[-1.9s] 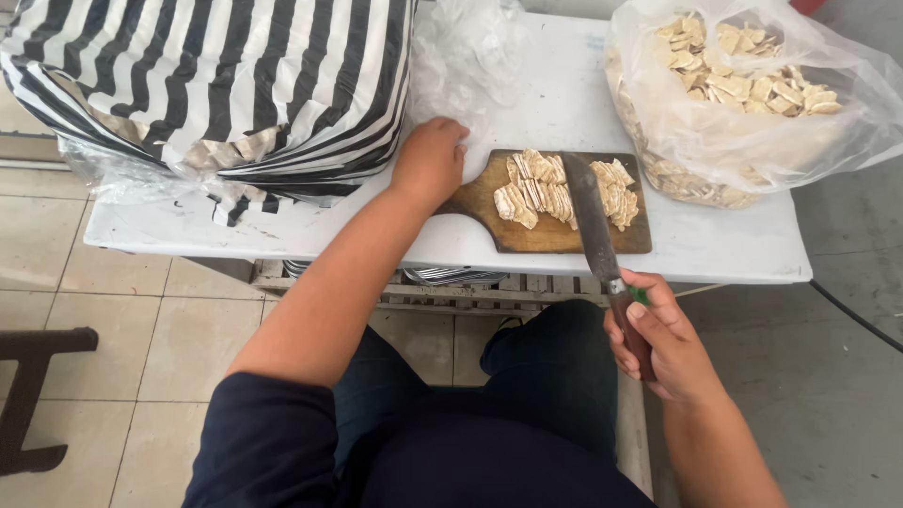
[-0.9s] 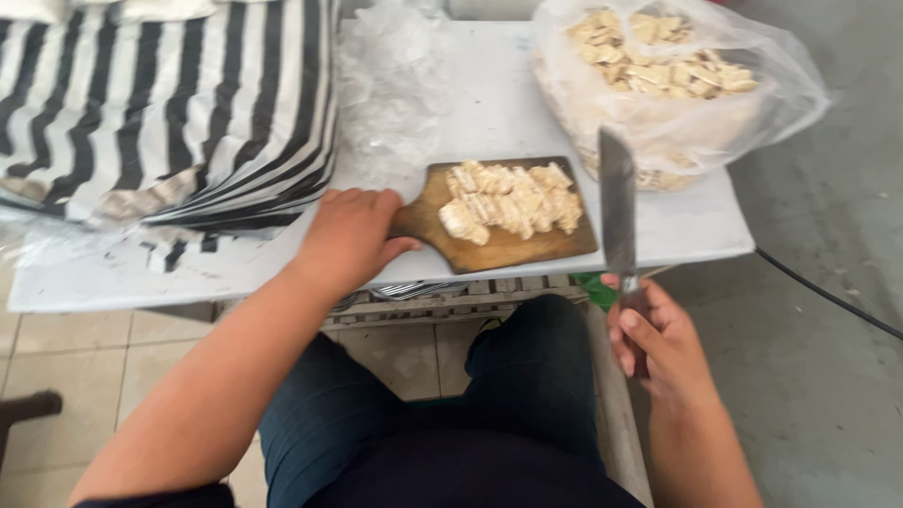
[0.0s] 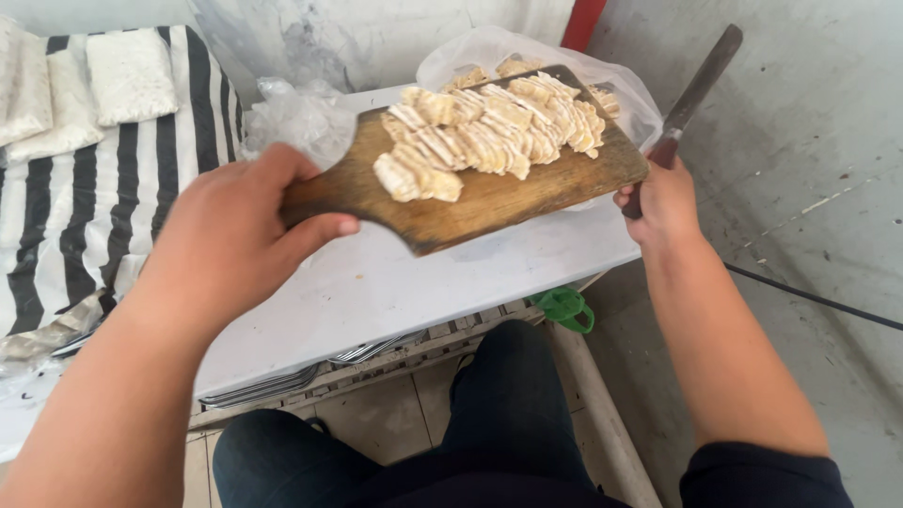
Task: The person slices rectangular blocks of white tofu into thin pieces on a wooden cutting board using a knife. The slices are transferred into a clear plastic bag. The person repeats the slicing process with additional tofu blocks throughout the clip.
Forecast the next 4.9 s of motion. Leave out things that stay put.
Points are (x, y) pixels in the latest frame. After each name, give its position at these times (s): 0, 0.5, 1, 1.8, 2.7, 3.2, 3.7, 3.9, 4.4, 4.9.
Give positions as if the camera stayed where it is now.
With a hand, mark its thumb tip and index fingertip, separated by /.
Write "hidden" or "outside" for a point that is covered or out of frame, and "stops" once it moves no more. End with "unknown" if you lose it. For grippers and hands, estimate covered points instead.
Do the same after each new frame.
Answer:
wooden cutting board: (477, 167) (529, 163) (516, 122) (487, 123) (475, 110) (427, 100) (405, 272) (421, 280) (420, 250) (447, 256)
wooden-handled knife: (681, 116) (697, 122) (685, 124) (516, 139) (567, 125) (569, 132) (591, 144) (567, 143) (502, 194) (481, 233)
batch of thin tofu slices: (490, 134) (540, 140) (527, 101) (540, 103) (577, 98) (577, 108) stops
clear plastic bag of tofu slices: (543, 68) (545, 106) (544, 148) (539, 115) stops
left hand: (352, 230)/(304, 185) (440, 181)/(408, 149) (432, 138)/(402, 106) (448, 134)/(412, 98) (412, 124)/(372, 87) (348, 116)/(309, 76) (305, 305)/(275, 284) (340, 316)/(312, 279) (349, 291)/(330, 259) (470, 84)/(490, 70)
right hand: (633, 158)/(645, 158) (645, 174)/(662, 169) (639, 192)/(659, 180) (553, 158)/(541, 154) (599, 134)/(593, 142) (596, 138)/(588, 142) (612, 170)/(607, 158) (594, 175)/(592, 156) (554, 250)/(541, 218) (522, 273)/(503, 238)

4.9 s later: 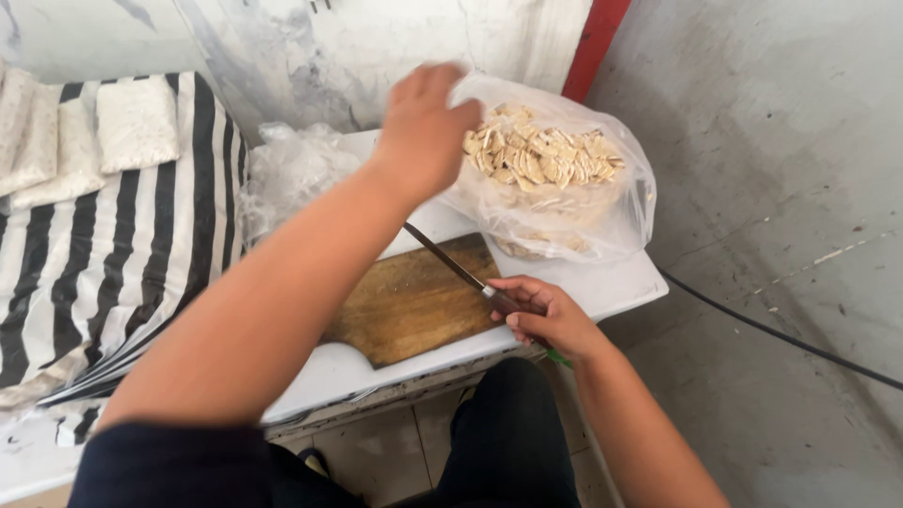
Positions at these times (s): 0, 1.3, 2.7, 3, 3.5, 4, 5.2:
wooden-handled knife: (468, 278) (475, 284) (481, 288) (474, 284) (477, 282) (488, 282) (473, 274)
clear plastic bag of tofu slices: (547, 172) (547, 172) (547, 172) (547, 172) (547, 172) (530, 142) (553, 146)
left hand: (456, 132)/(476, 120) (568, 174)/(569, 136) (587, 206)/(585, 162) (580, 153)/(580, 127) (538, 131)/(548, 104) (553, 198)/(563, 182) (548, 147)/(531, 152)

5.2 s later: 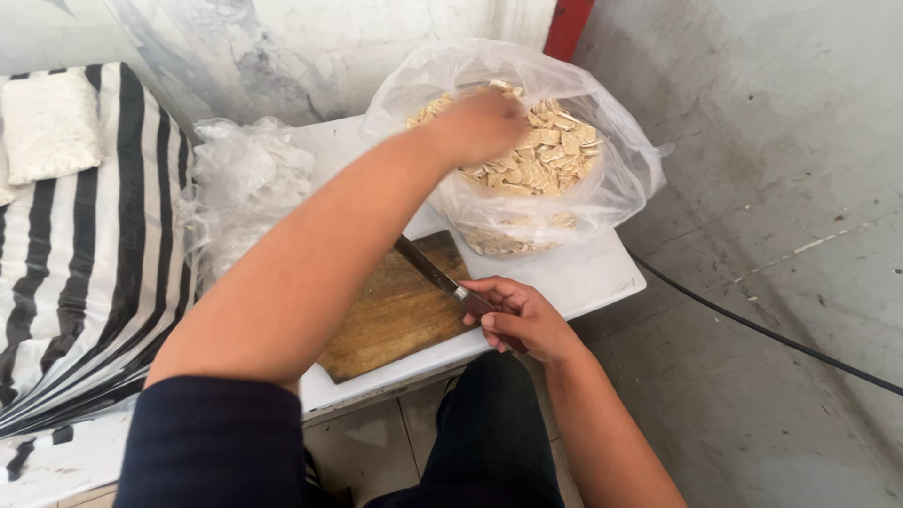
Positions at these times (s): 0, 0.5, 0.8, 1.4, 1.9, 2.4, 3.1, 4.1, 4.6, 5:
left hand: (523, 137)/(507, 141) (477, 102)/(474, 103) (462, 120)/(459, 111) (482, 164)/(460, 129) (477, 150)/(486, 139) (465, 105)/(467, 97) (497, 151)/(495, 134) (470, 125)/(478, 121) (448, 101)/(447, 94) (473, 118)/(460, 104)

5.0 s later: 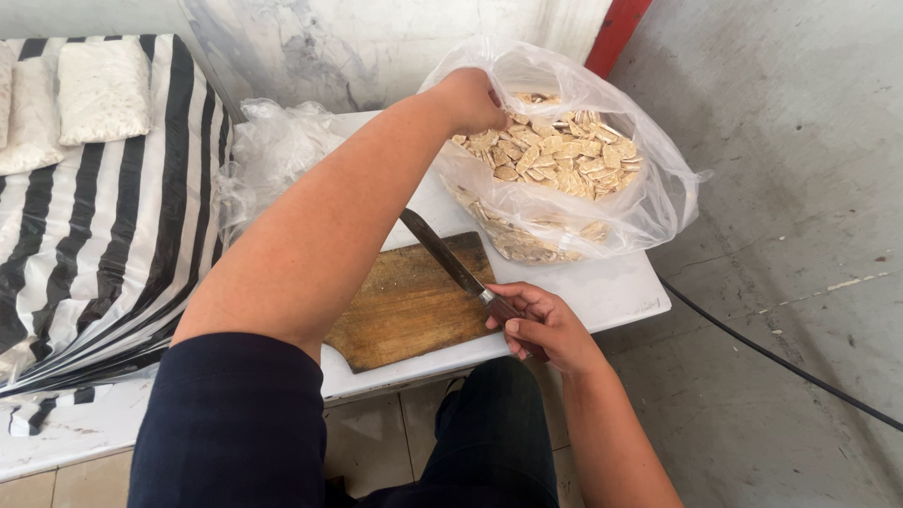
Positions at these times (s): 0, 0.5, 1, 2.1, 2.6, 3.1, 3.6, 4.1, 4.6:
left hand: (504, 127)/(491, 113) (505, 126)/(486, 116) (496, 116)/(490, 119) (526, 125)/(513, 122) (526, 137)/(518, 129) (505, 124)/(501, 111) (506, 114)/(503, 116) (496, 172)/(483, 127) (488, 204)/(489, 153)

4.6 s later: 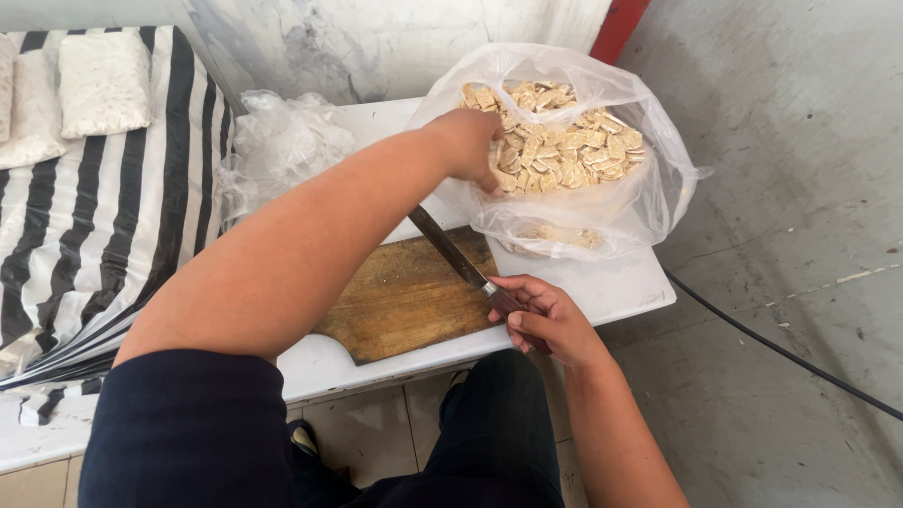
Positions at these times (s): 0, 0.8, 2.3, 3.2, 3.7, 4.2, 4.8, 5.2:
wooden-handled knife: (473, 274) (474, 272) (471, 274) (502, 279) (480, 303) (472, 316) (468, 319) (458, 322)
white tofu block: hidden hidden hidden outside hidden hidden (400, 307) (402, 308)
clear plastic bag of tofu slices: (557, 150) (555, 149) (559, 151) (507, 195) stops
left hand: (490, 195)/(491, 142) (508, 126)/(501, 106) (570, 87)/(541, 94) (48, 98)/(5, 87) unknown
right hand: (512, 319)/(494, 281) (513, 316)/(494, 280) (509, 317)/(491, 280) (532, 322)/(520, 285) (512, 351)/(500, 308) (501, 368)/(490, 321) (493, 371)/(485, 328) (485, 384)/(477, 327)

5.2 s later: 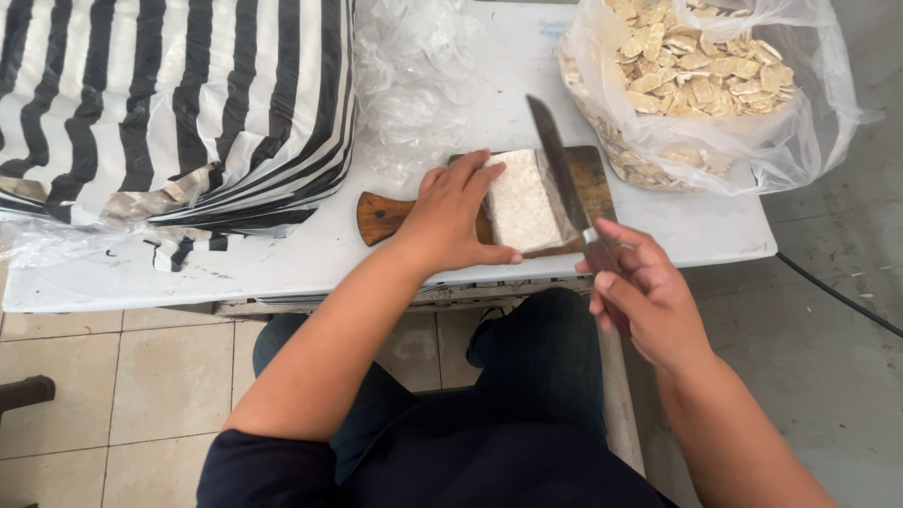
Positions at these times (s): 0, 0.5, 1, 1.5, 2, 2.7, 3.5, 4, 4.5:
wooden-handled knife: (581, 219) (560, 240) (567, 241) (561, 234) (521, 174) (549, 211) (554, 236) (597, 298) (592, 145)
left hand: (516, 264)/(497, 163) (538, 255)/(500, 169) (542, 254)/(500, 167) (539, 246)/(509, 178) (540, 247)/(511, 176) (539, 244)/(506, 173) (534, 246)/(502, 174) (527, 242)/(497, 171) (539, 221)/(508, 154)
right hand: (602, 279)/(598, 227) (588, 300)/(579, 249) (598, 288)/(583, 246) (589, 280)/(574, 237) (548, 212)/(537, 182) (577, 251)/(561, 218) (580, 280)/(567, 244) (630, 340)/(610, 302) (577, 212)/(590, 190)

